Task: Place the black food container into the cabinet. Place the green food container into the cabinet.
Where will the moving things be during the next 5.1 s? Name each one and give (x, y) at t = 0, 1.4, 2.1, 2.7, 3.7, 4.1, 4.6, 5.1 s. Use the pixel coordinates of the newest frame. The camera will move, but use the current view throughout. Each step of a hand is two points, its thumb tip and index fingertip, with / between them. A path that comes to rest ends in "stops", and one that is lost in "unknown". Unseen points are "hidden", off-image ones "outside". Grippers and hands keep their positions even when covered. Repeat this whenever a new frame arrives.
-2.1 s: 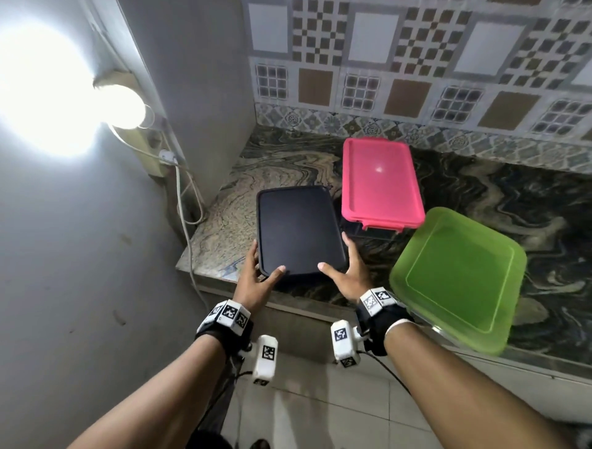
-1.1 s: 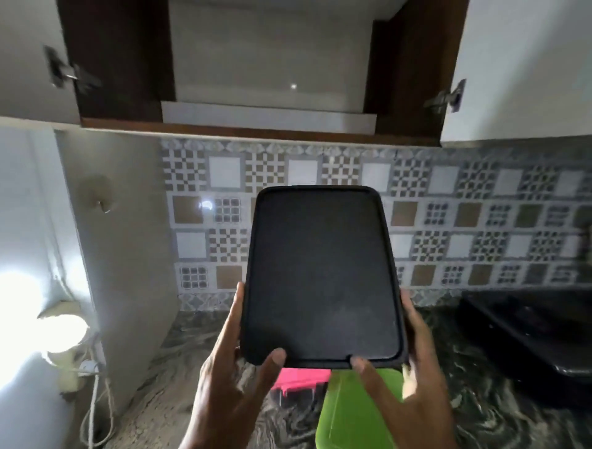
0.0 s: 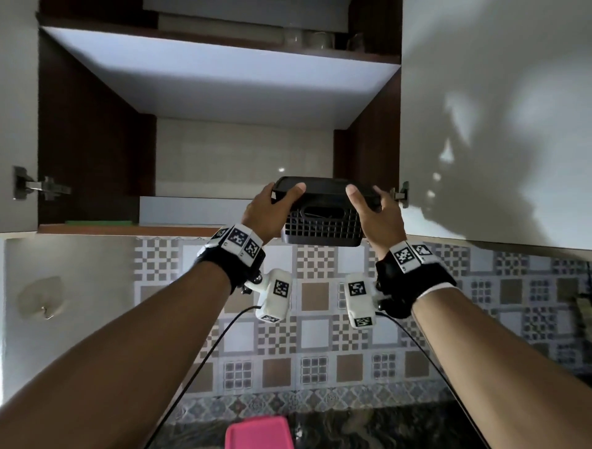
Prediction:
black lidded basket container: (323, 209) (334, 204) stops
green-lidded food container: outside outside outside outside (336, 406) (279, 302) (236, 223) (235, 208)
left hand: (303, 181)/(294, 187) (312, 278)/(303, 255) outside outside outside/(252, 417) (235, 400)/(185, 327) (178, 256)/(162, 221) (191, 209)/(166, 186)
right hand: (351, 184)/(374, 184) (374, 282)/(386, 261) outside outside outside (326, 406)/(367, 335) (283, 248)/(314, 220) (274, 196)/(296, 191)

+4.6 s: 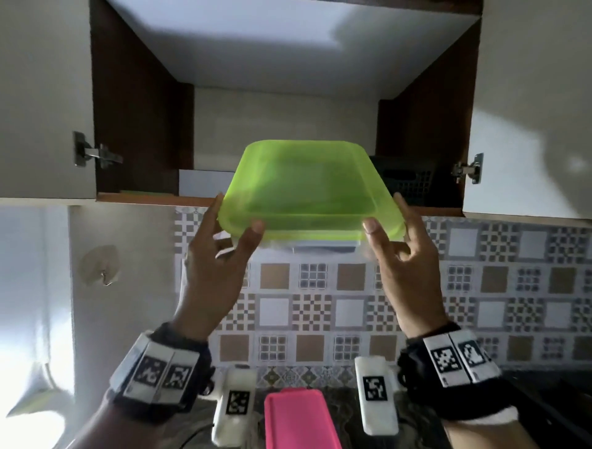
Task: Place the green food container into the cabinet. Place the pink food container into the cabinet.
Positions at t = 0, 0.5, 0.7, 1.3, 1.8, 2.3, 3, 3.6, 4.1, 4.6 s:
green-lidded food container: (310, 193) (299, 179) (298, 179) (295, 184) (303, 185) stops
pink-lidded food container: (301, 423) (301, 423) (301, 423) (301, 423) (301, 423) (301, 423) (305, 445) outside outside (130, 318)
left hand: (257, 225)/(231, 189) (258, 178)/(229, 153) (265, 176)/(238, 152) (263, 190)/(242, 165) (254, 195)/(233, 169) (271, 395)/(261, 367) outside outside outside outside
right hand: (373, 220)/(396, 191) (349, 164)/(364, 161) (340, 166)/(363, 161) (330, 191)/(348, 170) (332, 208)/(355, 187) (331, 409)/(342, 386) outside outside outside outside/(250, 331)

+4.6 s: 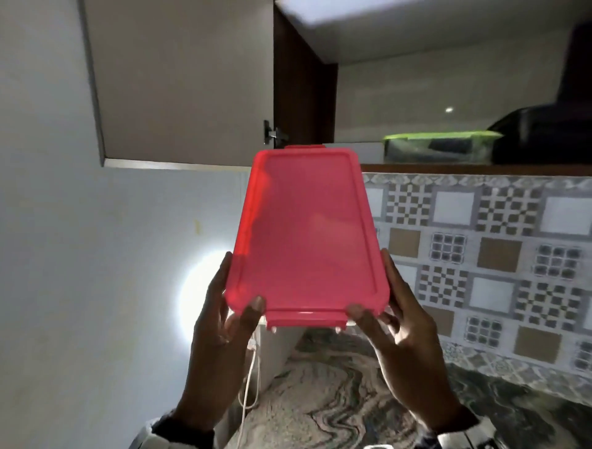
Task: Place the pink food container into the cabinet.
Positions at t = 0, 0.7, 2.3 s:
pink-lidded food container: (308, 233) (320, 142) (344, 140)
left hand: (264, 299)/(234, 255) (283, 115)/(276, 124) (317, 153)/(298, 123)
right hand: (356, 311)/(385, 250) (351, 121)/(356, 127) (352, 156)/(377, 112)

